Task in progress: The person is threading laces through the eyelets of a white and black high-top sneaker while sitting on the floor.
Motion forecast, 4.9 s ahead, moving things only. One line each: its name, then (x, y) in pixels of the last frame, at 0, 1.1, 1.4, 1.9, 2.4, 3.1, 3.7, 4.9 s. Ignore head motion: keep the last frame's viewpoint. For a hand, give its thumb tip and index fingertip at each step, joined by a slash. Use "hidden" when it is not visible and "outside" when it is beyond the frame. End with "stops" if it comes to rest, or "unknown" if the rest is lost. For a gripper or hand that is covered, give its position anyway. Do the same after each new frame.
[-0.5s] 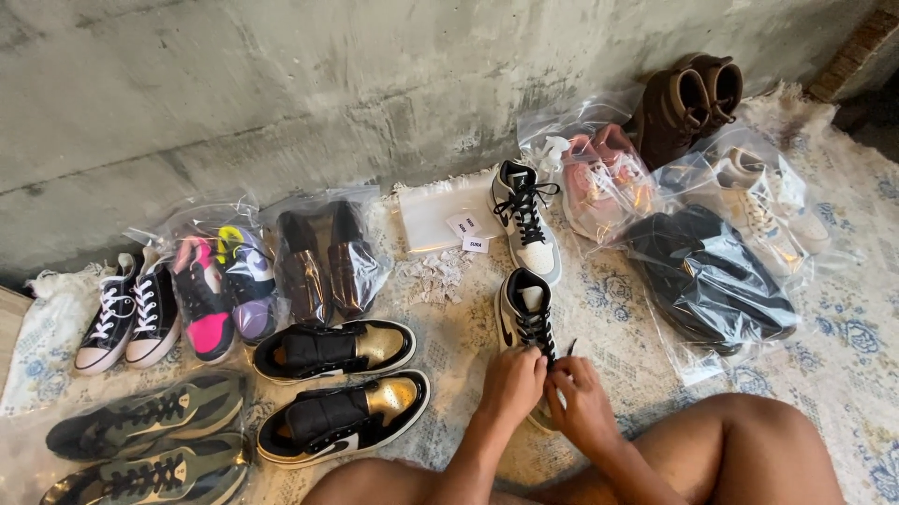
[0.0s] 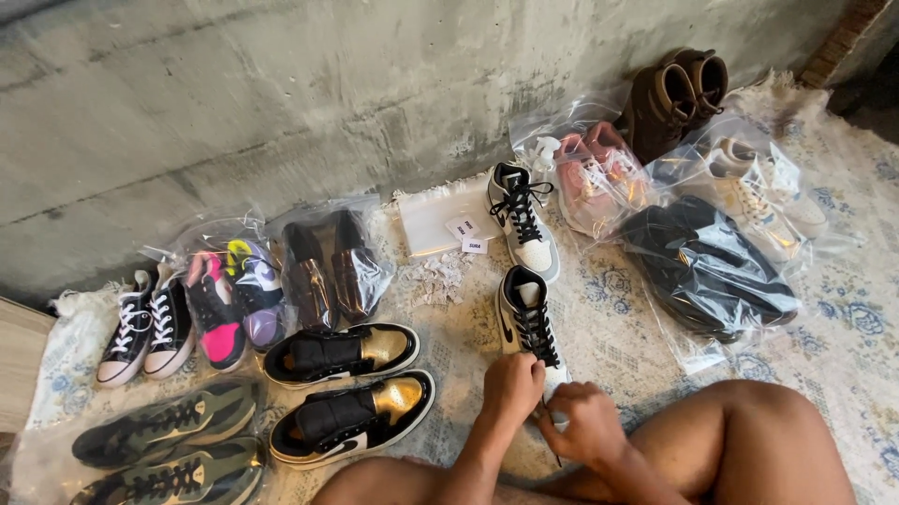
black shoelace: (544, 379) (557, 382) (547, 377) (562, 383) (588, 349) stops
left hand: (537, 364)/(530, 381) (567, 434)/(558, 460) (536, 349)/(535, 360) (563, 363)/(579, 374) (578, 418)/(576, 403) (592, 423)/(585, 419) (589, 404)/(585, 402) (578, 400)/(578, 397)
right hand: (549, 417)/(545, 417) (559, 367)/(551, 392) (548, 393)/(545, 410) (567, 415)/(555, 430) (595, 343)/(575, 346) (597, 345)/(579, 346) (608, 339)/(595, 341) (598, 347)/(567, 342)

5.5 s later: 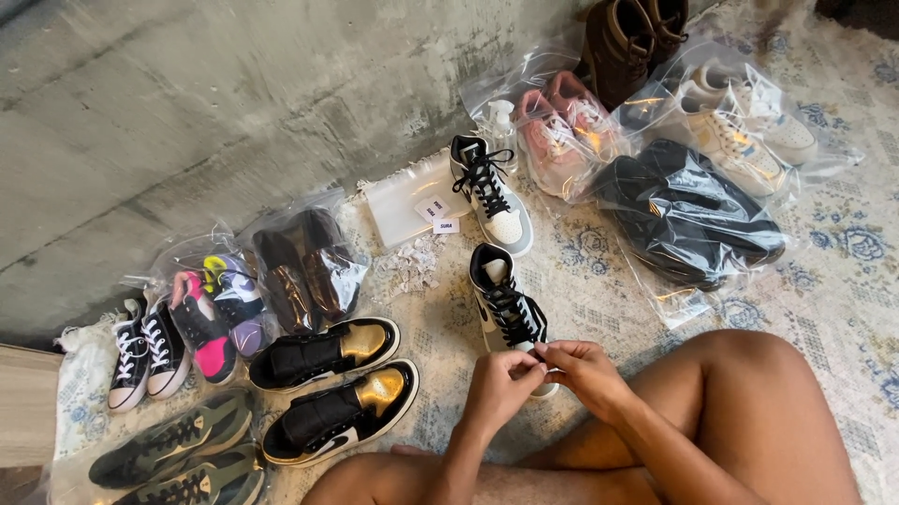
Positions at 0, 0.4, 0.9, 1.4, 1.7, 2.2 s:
black shoelace: (542, 334) (542, 335) (537, 349) (546, 382) (545, 385) (541, 370)
left hand: (542, 371)/(543, 369) (545, 387)/(539, 387) (524, 345)/(536, 363) (523, 341)/(528, 341) (531, 350)/(546, 351) (491, 336)/(488, 314)
right hand: (543, 351)/(532, 360) (543, 367)/(536, 376) (551, 390)/(548, 406) (576, 458)/(587, 455) (569, 456)/(572, 448) (577, 457)/(583, 450)

